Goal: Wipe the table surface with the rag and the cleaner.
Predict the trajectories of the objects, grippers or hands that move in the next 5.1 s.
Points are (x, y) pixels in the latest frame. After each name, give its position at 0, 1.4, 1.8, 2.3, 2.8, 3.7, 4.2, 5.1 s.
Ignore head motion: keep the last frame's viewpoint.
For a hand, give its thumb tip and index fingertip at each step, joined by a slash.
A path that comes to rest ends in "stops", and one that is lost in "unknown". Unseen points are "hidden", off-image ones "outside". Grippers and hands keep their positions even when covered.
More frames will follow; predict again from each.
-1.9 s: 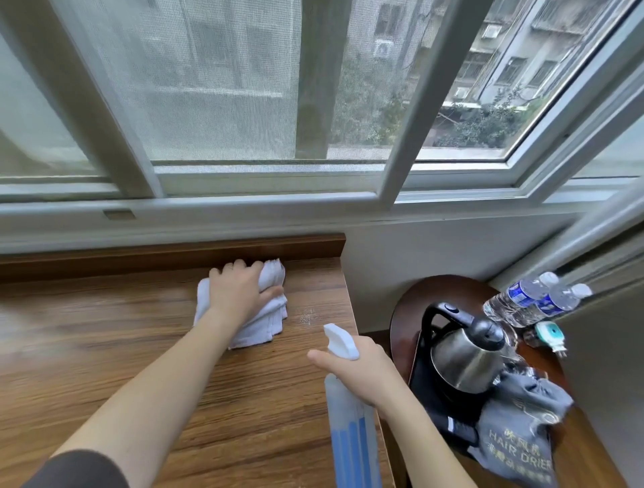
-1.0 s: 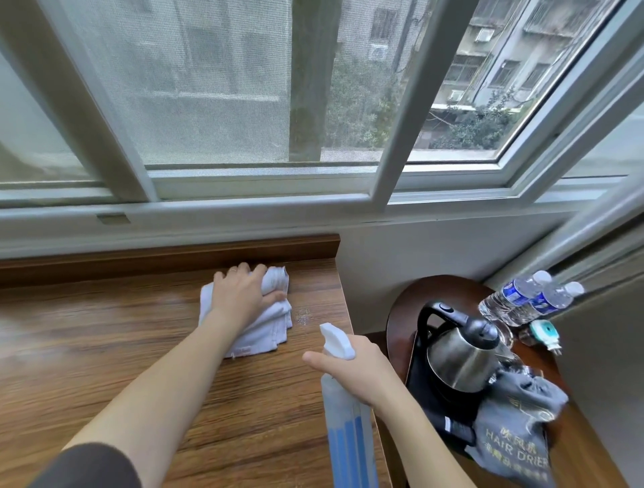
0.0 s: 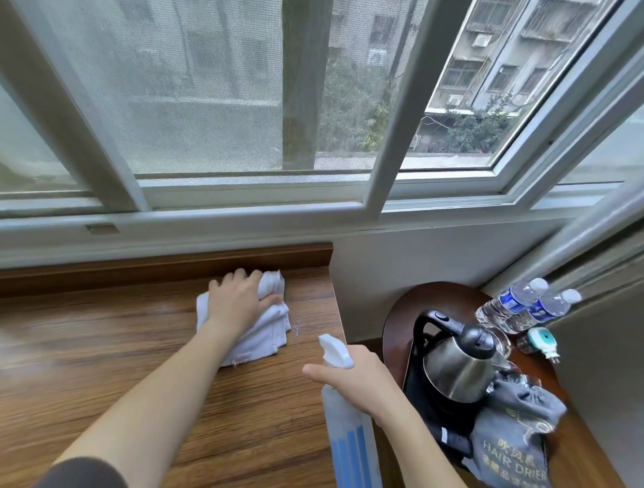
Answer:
white rag: (247, 319) (244, 378) (246, 375) (258, 312) (268, 365) (279, 327) (289, 352) (296, 357)
spray bottle of cleaner: (347, 425) (394, 454) (398, 431) (377, 392) (377, 397) (381, 381) (383, 381) (387, 383)
left hand: (279, 298)/(253, 284) (289, 361)/(262, 328) (287, 347)/(259, 333) (291, 287)/(264, 273) (307, 344)/(278, 328) (317, 304)/(289, 294) (328, 331)/(299, 315) (339, 337)/(303, 325)
right hand: (304, 366)/(335, 370) (339, 401)/(364, 397) (344, 394)/(376, 382) (333, 355)/(357, 353) (329, 358)/(354, 355) (335, 348)/(360, 344) (338, 345)/(358, 346) (343, 345)/(360, 348)

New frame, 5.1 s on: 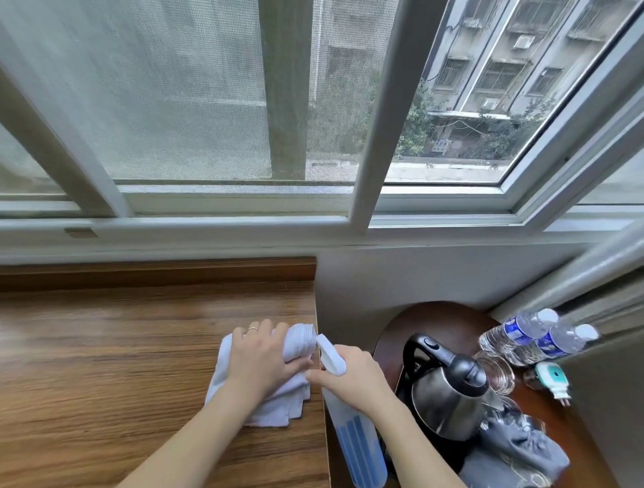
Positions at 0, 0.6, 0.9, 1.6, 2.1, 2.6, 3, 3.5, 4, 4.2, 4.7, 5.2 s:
white rag: (264, 376) (272, 321) (270, 359) (273, 325) (259, 389) (254, 409) (254, 401) (256, 385) stops
spray bottle of cleaner: (350, 418) (353, 422) (354, 424) (347, 432) (362, 485) outside outside outside outside outside outside outside
left hand: (311, 360)/(277, 342) (312, 301)/(285, 286) (311, 341)/(288, 325) (311, 309)/(287, 285) (301, 375)/(279, 345) (279, 403)/(264, 355) (267, 385)/(260, 348) (285, 407)/(273, 339) (275, 398)/(271, 348) (272, 402)/(272, 348) (274, 403)/(270, 347) (289, 391)/(281, 342)
right hand: (307, 371)/(327, 375) (309, 376)/(335, 377) (312, 375)/(335, 379) (303, 382)/(332, 386) (311, 428)/(340, 427) outside outside outside outside outside outside outside

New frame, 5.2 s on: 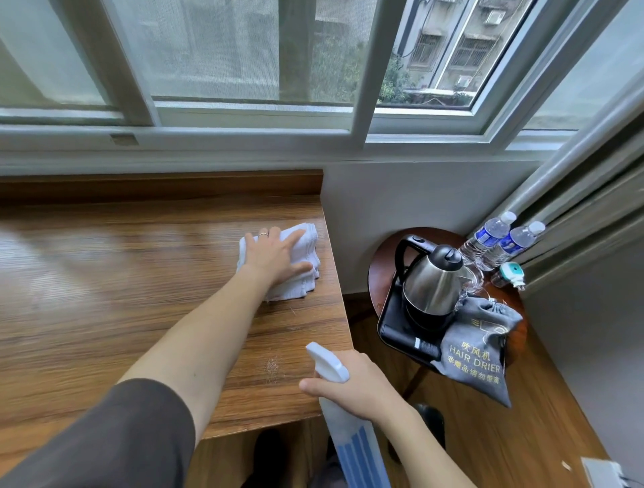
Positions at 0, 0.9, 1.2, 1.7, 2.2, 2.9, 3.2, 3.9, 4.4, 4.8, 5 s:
white rag: (282, 262) (272, 333) (279, 314) (267, 397) (270, 348) (281, 423) (296, 377) (318, 421) (325, 369) (330, 413) (335, 408)
spray bottle of cleaner: (350, 429) (358, 416) (358, 424) (356, 429) (366, 443) (377, 446) (387, 449) (406, 444) (410, 433) (413, 421) (415, 414)
left hand: (311, 263)/(301, 231) (301, 315)/(287, 294) (308, 294)/(299, 267) (301, 386)/(292, 350) (302, 326)/(287, 299) (312, 401)/(295, 368) (326, 347)/(300, 324) (343, 399)/(322, 368) (355, 347)/(334, 307) (362, 433)/(343, 379) (364, 404)/(339, 364)
right hand: (298, 381)/(329, 383) (314, 357)/(345, 364) (314, 359)/(346, 370) (312, 361)/(333, 372) (319, 372)/(352, 384) (323, 380)/(351, 390) (336, 385)/(358, 392) (354, 381)/(376, 386) (362, 372)/(383, 378) (364, 363)/(386, 369) (367, 357)/(387, 363)

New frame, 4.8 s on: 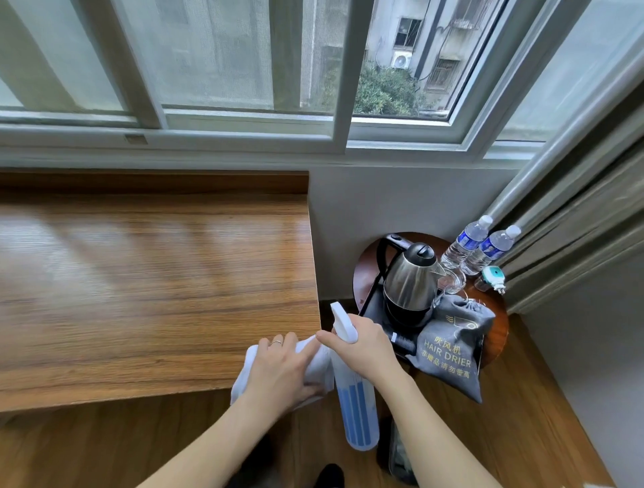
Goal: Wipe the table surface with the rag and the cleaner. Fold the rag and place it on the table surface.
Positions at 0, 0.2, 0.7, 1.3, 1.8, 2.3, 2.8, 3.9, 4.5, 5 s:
white rag: (285, 372) (288, 368) (275, 300) (279, 278) stops
spray bottle of cleaner: (354, 380) (357, 375) (352, 351) (360, 303) (386, 210) (422, 175) (441, 209) (428, 229) stops
left hand: (319, 400)/(307, 353) (321, 372)/(305, 339) (308, 287)/(292, 260) (313, 266)/(303, 234) (382, 226)/(386, 194) (422, 185)/(426, 167) (437, 218)/(441, 204) (409, 220)/(405, 203) (284, 220)/(277, 207) (251, 242)/(241, 256)
right hand: (318, 329)/(340, 339) (321, 325)/(341, 334) (319, 305)/(342, 315) (336, 265)/(354, 274) (379, 169)/(387, 175) (418, 159)/(430, 153) (433, 210)/(445, 197) (435, 209)/(454, 198) (301, 220)/(308, 221) (304, 235)/(310, 249)

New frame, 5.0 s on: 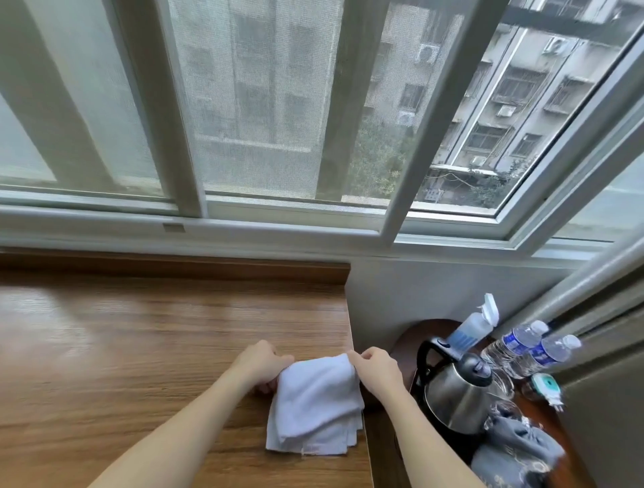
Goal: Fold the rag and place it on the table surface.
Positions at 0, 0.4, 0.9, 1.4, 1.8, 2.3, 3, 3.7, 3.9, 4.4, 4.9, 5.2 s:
white rag: (316, 405) (317, 397) (278, 331) (141, 300) (41, 287) outside (61, 304) (81, 314) (86, 318) (91, 320) (89, 322) (97, 319)
left hand: (291, 357)/(278, 375) (291, 357)/(278, 358) (253, 310)/(245, 310) (112, 276)/(102, 259) (10, 264)/(7, 250) outside (43, 263)/(39, 260) (57, 290)/(55, 296) (60, 311)/(56, 304) (60, 311)/(68, 286) (77, 323)/(84, 303) (89, 320)/(90, 300)
right hand: (352, 351)/(357, 366) (356, 362)/(351, 358) (321, 321)/(328, 322) (187, 271)/(198, 261) (108, 264)/(102, 259) (52, 261)/(42, 260) (112, 263)/(114, 265) (126, 287)/(127, 290) (123, 294)/(134, 303) (117, 313)/(147, 303) (86, 320)/(130, 293) (91, 301)/(140, 304)

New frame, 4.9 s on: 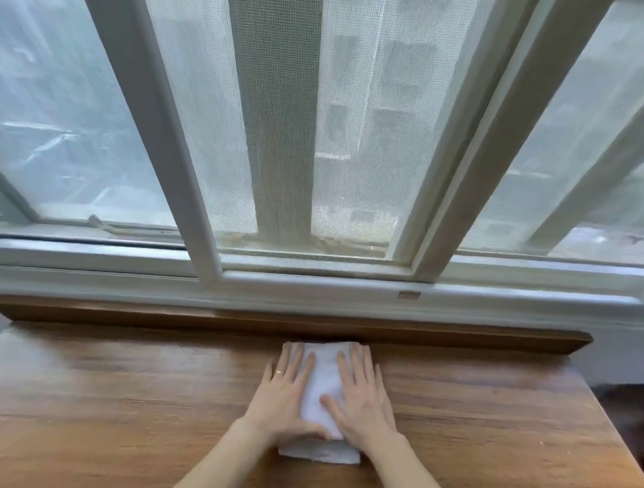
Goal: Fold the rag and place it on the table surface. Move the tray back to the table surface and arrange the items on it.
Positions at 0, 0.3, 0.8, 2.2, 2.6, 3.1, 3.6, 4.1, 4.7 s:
white rag: (321, 400) (323, 395) (324, 394) (318, 387) (318, 387) hidden hidden hidden hidden
left hand: (335, 413)/(300, 372) (336, 405)/(299, 367) (332, 443)/(309, 349) (467, 437)/(462, 383) outside outside outside outside outside
right hand: (323, 400)/(346, 363) (323, 377)/(349, 372) (314, 416)/(343, 375) (475, 432)/(505, 399) outside outside outside outside outside

